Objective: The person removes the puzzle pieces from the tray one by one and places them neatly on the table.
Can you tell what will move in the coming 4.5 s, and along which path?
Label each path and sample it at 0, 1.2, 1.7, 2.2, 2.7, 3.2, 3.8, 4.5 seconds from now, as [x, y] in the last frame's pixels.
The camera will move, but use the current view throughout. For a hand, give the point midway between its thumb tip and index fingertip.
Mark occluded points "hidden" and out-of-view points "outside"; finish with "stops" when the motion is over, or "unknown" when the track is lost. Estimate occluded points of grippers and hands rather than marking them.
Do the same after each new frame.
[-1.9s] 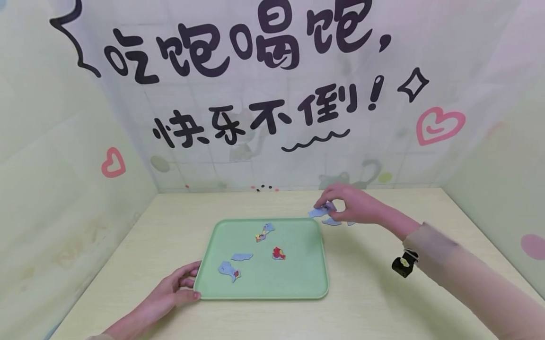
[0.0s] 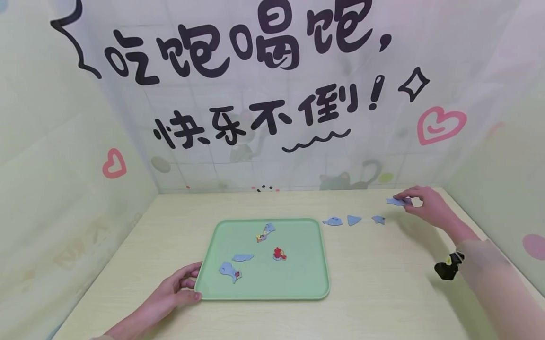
long light blue puzzle piece: [398, 201] [406, 220] [405, 220] [405, 220] [405, 220] [405, 221] [405, 220] hidden
right hand: [389, 202] [395, 218] [396, 220] [395, 220] [395, 219] [395, 219] [394, 219] [359, 204]

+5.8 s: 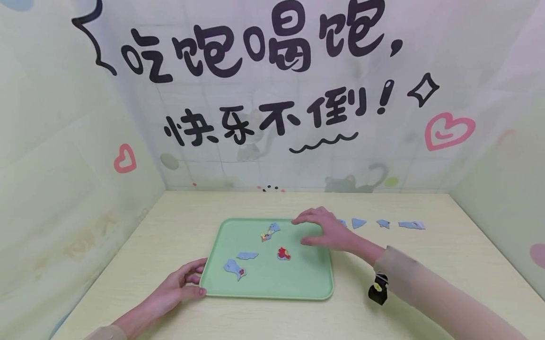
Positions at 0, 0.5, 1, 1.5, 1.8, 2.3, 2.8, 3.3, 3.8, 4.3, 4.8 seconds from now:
red puzzle piece: [284, 254] [284, 254] [283, 253] [282, 255] [282, 254] [289, 251] [299, 247] [309, 245] [321, 244] [332, 246] [340, 252]
right hand: [288, 232] [277, 249] [271, 254] [271, 256] [270, 255] [277, 251] [288, 247] [298, 244] [309, 242] [320, 245] [328, 251]

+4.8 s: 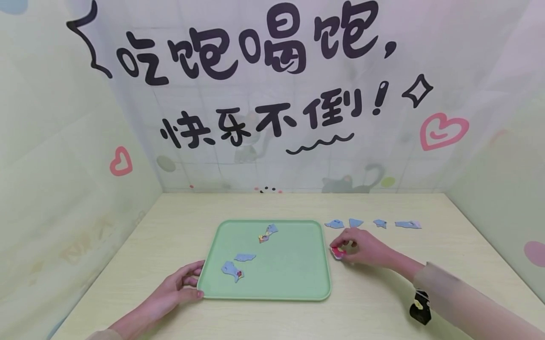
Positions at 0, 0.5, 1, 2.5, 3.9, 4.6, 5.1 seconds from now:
red puzzle piece: [337, 252] [341, 258] [343, 260] stops
right hand: [326, 251] [329, 258] [331, 260] [331, 262] [283, 233] [260, 230] [264, 233]

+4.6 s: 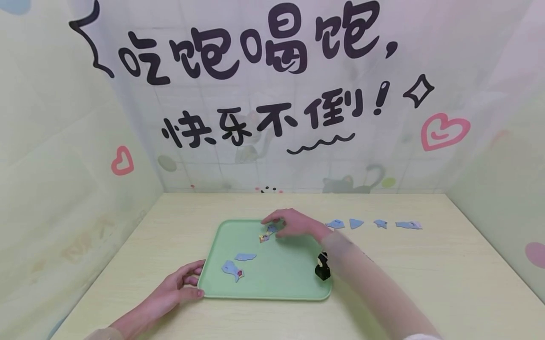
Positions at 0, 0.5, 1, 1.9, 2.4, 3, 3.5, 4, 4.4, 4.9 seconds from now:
blue and yellow puzzle piece: [268, 233] [270, 234] [272, 236] [275, 235] [285, 231] [310, 229] [331, 233] [351, 238] [362, 243] [368, 249]
right hand: [261, 229] [264, 233] [268, 236] [268, 237] [278, 235] [301, 233] [323, 235] [342, 240] [354, 245] [361, 252]

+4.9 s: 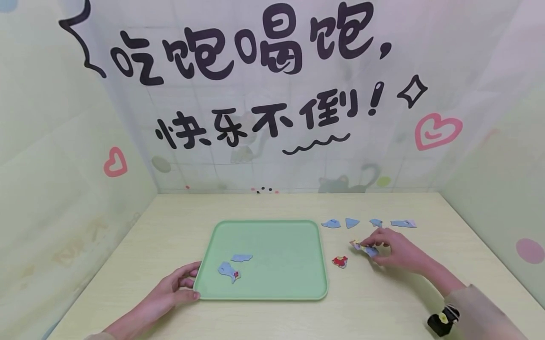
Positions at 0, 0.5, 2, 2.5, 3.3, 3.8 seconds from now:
right hand: [357, 251] [358, 257] [358, 260] [358, 259] [348, 239] [305, 221]

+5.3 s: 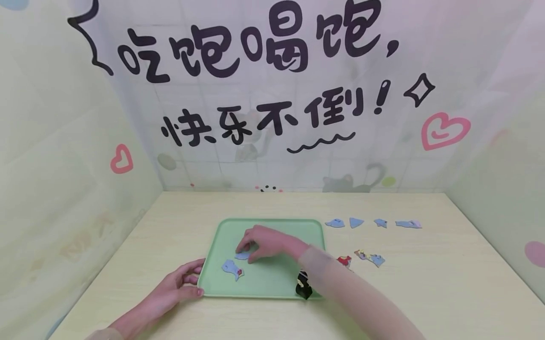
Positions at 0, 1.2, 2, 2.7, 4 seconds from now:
small plain blue puzzle piece: [244, 255] [255, 251] [283, 240] [317, 232] [389, 241]
right hand: [234, 256] [245, 251] [272, 239] [307, 232] [376, 240]

